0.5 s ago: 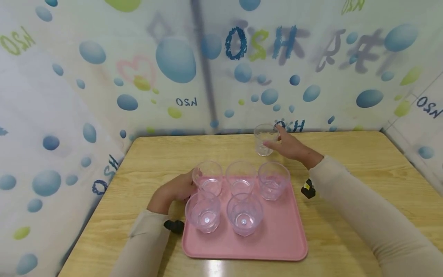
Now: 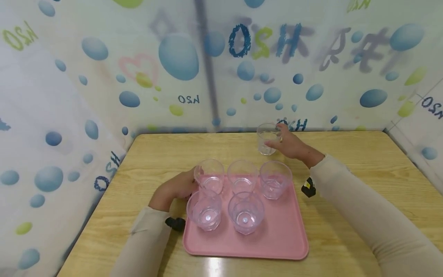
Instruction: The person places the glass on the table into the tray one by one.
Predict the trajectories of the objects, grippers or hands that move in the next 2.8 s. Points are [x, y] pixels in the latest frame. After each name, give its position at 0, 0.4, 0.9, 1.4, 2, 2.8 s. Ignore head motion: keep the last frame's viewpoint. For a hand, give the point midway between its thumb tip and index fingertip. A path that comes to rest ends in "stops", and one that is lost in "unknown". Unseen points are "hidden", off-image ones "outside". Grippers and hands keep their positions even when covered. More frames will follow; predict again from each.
clear plastic glass: [268, 138] [269, 140] [271, 142] [280, 140] [286, 137] [288, 176]
right hand: [268, 132] [270, 134] [270, 134] [280, 133] [286, 132] [287, 173]

